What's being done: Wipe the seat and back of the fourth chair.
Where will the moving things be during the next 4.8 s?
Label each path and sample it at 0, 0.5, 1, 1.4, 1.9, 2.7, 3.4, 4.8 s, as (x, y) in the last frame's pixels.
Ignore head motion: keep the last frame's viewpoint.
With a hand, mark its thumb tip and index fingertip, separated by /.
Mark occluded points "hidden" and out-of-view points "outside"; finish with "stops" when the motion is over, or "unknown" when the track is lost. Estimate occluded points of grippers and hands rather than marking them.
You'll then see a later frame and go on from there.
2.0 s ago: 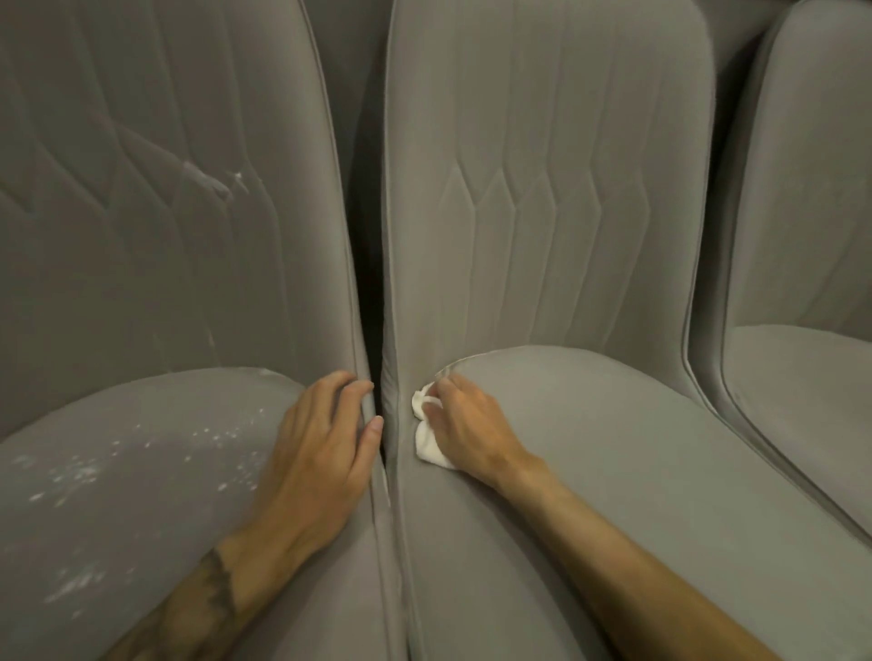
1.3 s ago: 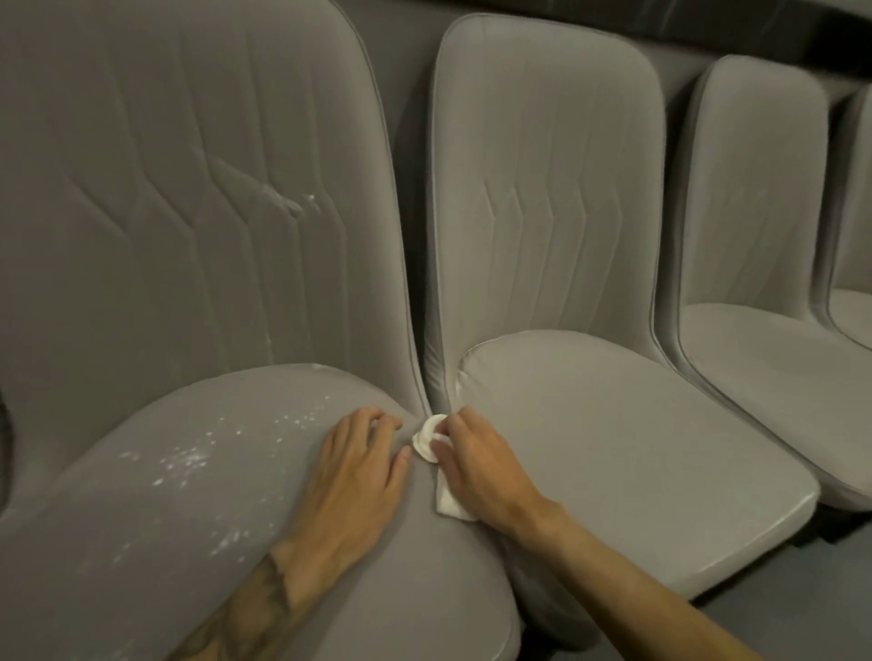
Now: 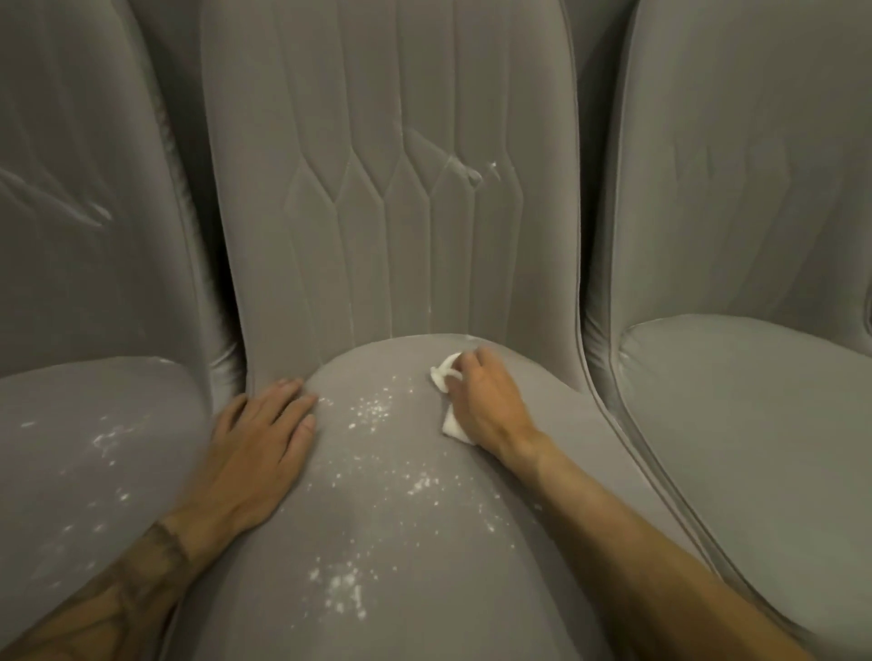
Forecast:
white cleaning cloth: (451, 393) (433, 385) (418, 396) (450, 384) (431, 400) (458, 374) (393, 407) (348, 418)
left hand: (306, 420)/(311, 407) (303, 424)/(305, 402) (301, 426)/(299, 401) (302, 425)/(301, 402) (287, 430)/(286, 404) (257, 435)/(264, 404) stops
right hand: (453, 373)/(461, 374) (433, 375)/(445, 374) (418, 376)/(430, 378) (457, 380)/(464, 378) (436, 384)/(446, 384) (468, 366)/(476, 369) (387, 390)/(402, 388) (343, 401)/(353, 399)

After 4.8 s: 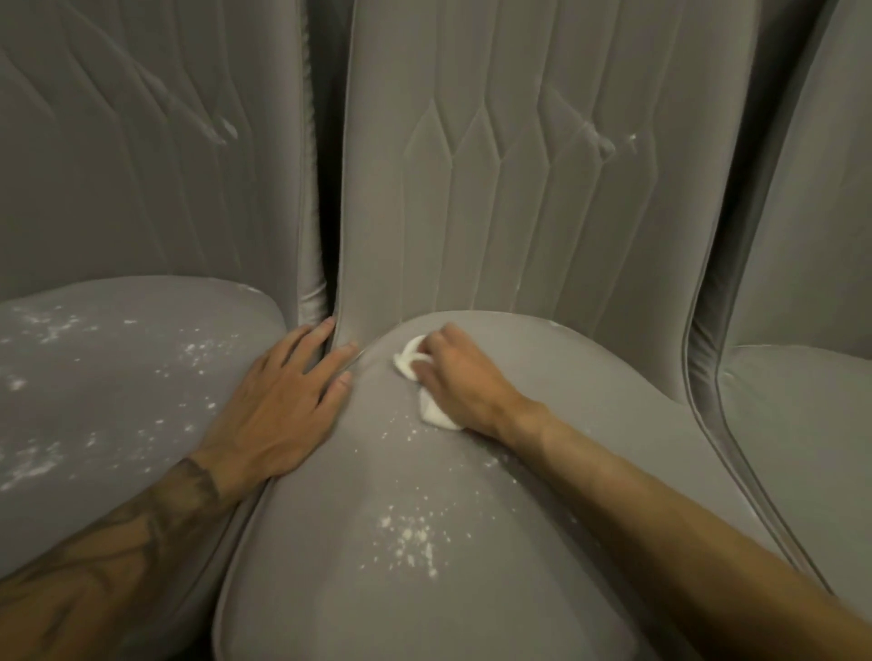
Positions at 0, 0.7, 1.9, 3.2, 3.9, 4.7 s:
white cleaning cloth: (424, 379) (442, 353) (374, 395) (402, 430) (438, 438) (532, 421)
left hand: (343, 373)/(350, 345) (336, 376)/(347, 347) (311, 378)/(334, 352) stops
right hand: (422, 361)/(431, 361) (443, 332)/(450, 332) (370, 373)/(382, 370) (401, 405)/(414, 403) (434, 417)/(448, 418) (530, 397)/(540, 403)

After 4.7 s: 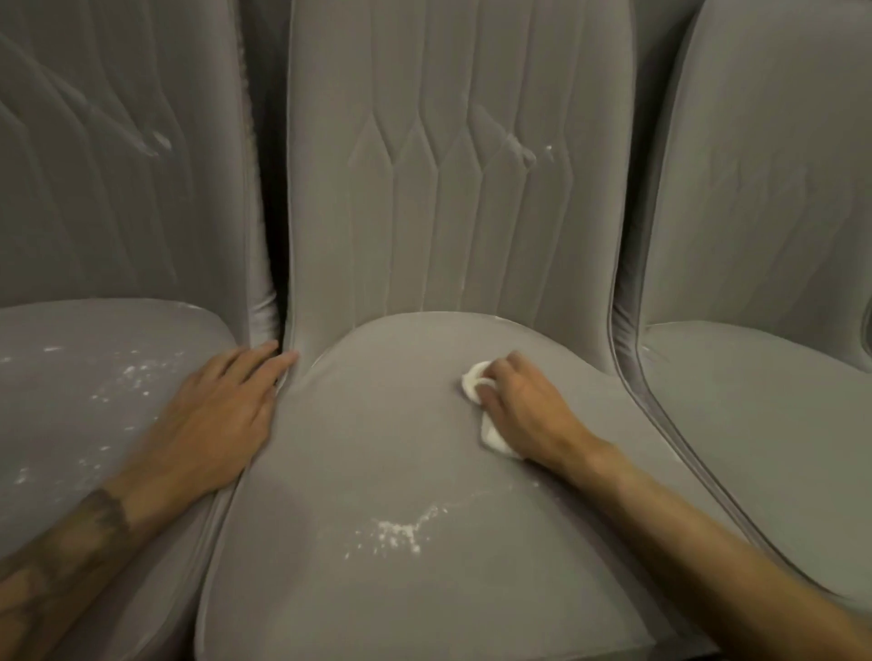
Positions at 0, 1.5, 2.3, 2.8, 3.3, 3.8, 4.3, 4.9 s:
white cleaning cloth: (486, 405) (590, 442) (572, 502) (565, 503) (576, 485) (509, 447) (411, 452) (249, 547)
right hand: (483, 382)/(492, 388) (587, 422)/(593, 428) (566, 480)/(571, 486) (562, 478)/(568, 485) (568, 457)/(575, 468) (507, 416)/(520, 424) (409, 419)/(422, 422) (242, 515)/(262, 505)

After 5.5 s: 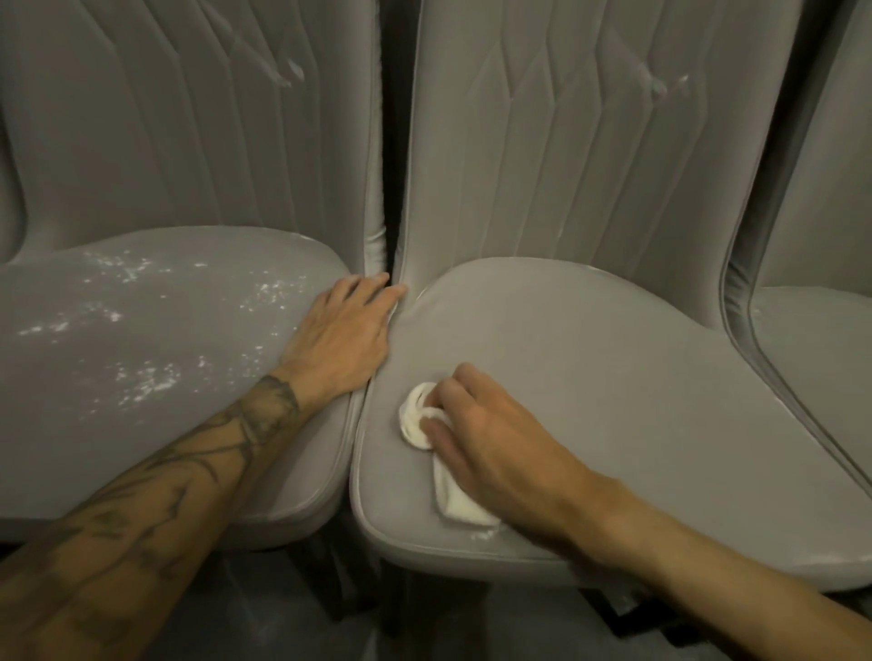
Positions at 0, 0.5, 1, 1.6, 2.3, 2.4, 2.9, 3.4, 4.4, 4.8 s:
white cleaning cloth: (435, 444) (478, 478) (529, 480) (630, 472) (430, 337) (412, 321) (381, 371) (377, 409) (357, 485) (353, 472)
left hand: (379, 319)/(397, 286) (378, 317)/(393, 287) (380, 317)/(397, 286) (379, 317)/(392, 289) (341, 324)/(337, 317) (334, 325)/(332, 318) (339, 331)/(340, 326) (332, 345)/(333, 325) (352, 330)/(340, 325) (390, 349)/(389, 336)
right hand: (425, 414)/(437, 416) (480, 450)/(493, 462) (528, 450)/(534, 455) (640, 446)/(641, 448) (432, 314)/(440, 313) (429, 311)/(435, 309) (385, 348)/(394, 356) (377, 380)/(389, 393) (365, 476)/(375, 484) (368, 457)/(375, 469)

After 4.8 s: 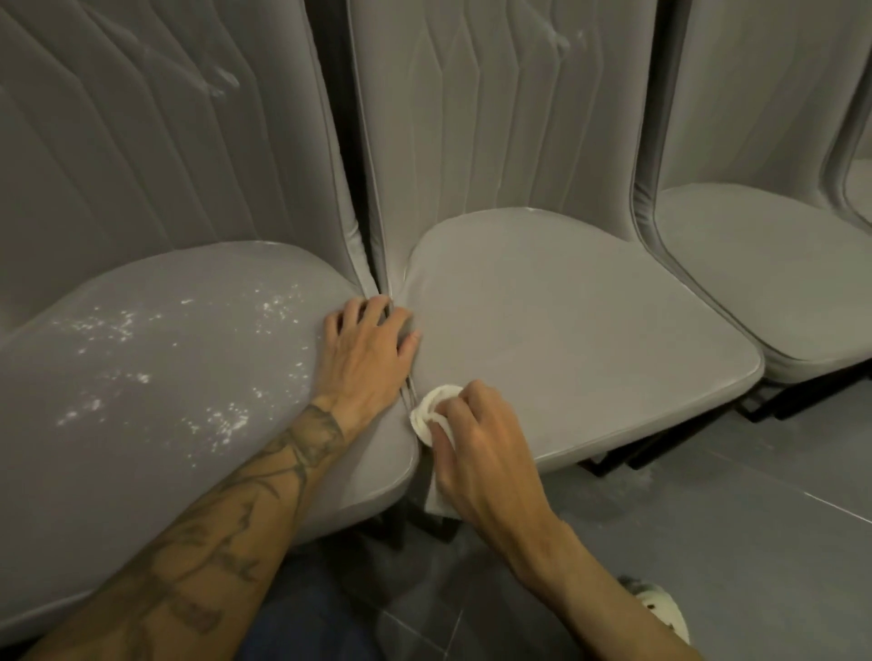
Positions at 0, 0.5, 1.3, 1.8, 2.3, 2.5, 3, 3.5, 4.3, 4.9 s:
white cleaning cloth: (435, 436) (522, 449) (572, 462) (659, 394) (712, 368) (687, 373) (704, 347) (654, 299) (599, 251) (544, 233)
left hand: (412, 332)/(401, 320) (409, 332)/(400, 321) (407, 335)/(400, 318) (409, 334)/(402, 318) (407, 330)/(402, 317) (410, 334)/(402, 320) (414, 330)/(406, 323) (418, 328)/(406, 324) (420, 328)/(409, 328) (421, 313)/(408, 324)
right hand: (443, 422)/(449, 428) (528, 449)/(533, 456) (587, 424)/(587, 437) (679, 381)/(673, 389) (726, 357)/(726, 370) (697, 367)/(701, 380) (719, 326)/(719, 336) (667, 273)/(670, 279) (601, 250)/(609, 243) (545, 219)/(540, 215)

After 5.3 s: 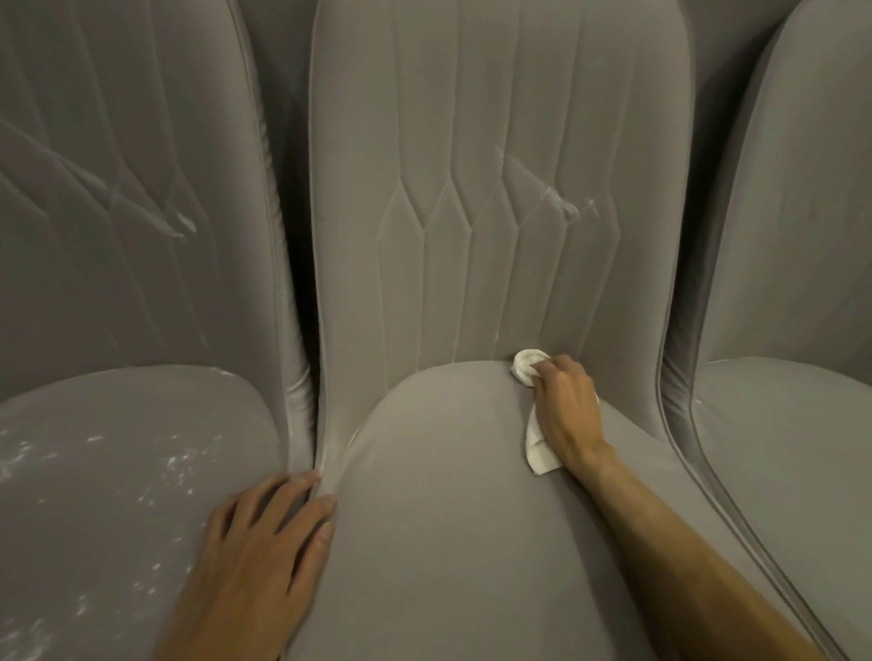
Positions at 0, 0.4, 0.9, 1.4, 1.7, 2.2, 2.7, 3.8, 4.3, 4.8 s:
white cleaning cloth: (534, 395) (517, 393) (449, 398) (382, 441) (385, 447) (354, 490) (341, 541) (400, 458) (566, 139) (602, 129)
left hand: (324, 517)/(327, 510) (325, 517)/(327, 506) (322, 524)/(329, 504) (319, 525)/(327, 512) (316, 524)/(327, 509) (313, 523)/(324, 507) (286, 514)/(295, 501) (345, 337)/(328, 278) (377, 162)/(337, 101) (374, 165)/(336, 102)
right hand: (544, 379)/(535, 372) (535, 379)/(527, 373) (461, 379)/(453, 376) (381, 422)/(370, 422) (386, 423)/(375, 420) (354, 471)/(342, 473) (334, 509)/(320, 506) (394, 426)/(386, 416) (577, 121)/(580, 102) (607, 98)/(618, 79)

